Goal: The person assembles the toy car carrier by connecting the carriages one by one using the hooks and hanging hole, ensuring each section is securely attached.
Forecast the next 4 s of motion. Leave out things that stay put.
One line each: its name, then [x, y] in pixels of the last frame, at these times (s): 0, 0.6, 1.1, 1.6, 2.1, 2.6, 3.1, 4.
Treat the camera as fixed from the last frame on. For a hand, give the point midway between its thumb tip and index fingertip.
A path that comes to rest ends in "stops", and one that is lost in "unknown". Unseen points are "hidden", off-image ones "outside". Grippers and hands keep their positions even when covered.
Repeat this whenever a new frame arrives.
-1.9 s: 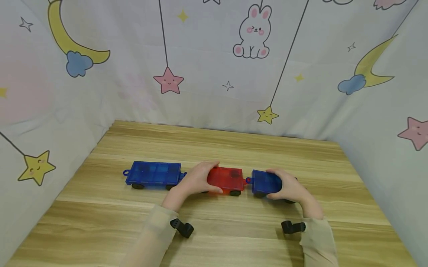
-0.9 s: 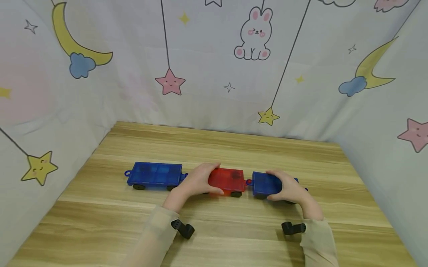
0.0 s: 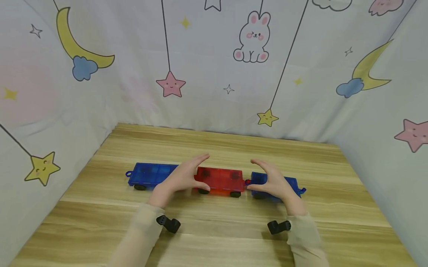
left hand: [207, 170] [182, 168] [176, 173] stops
right hand: [245, 172] [217, 176] [212, 178] stops

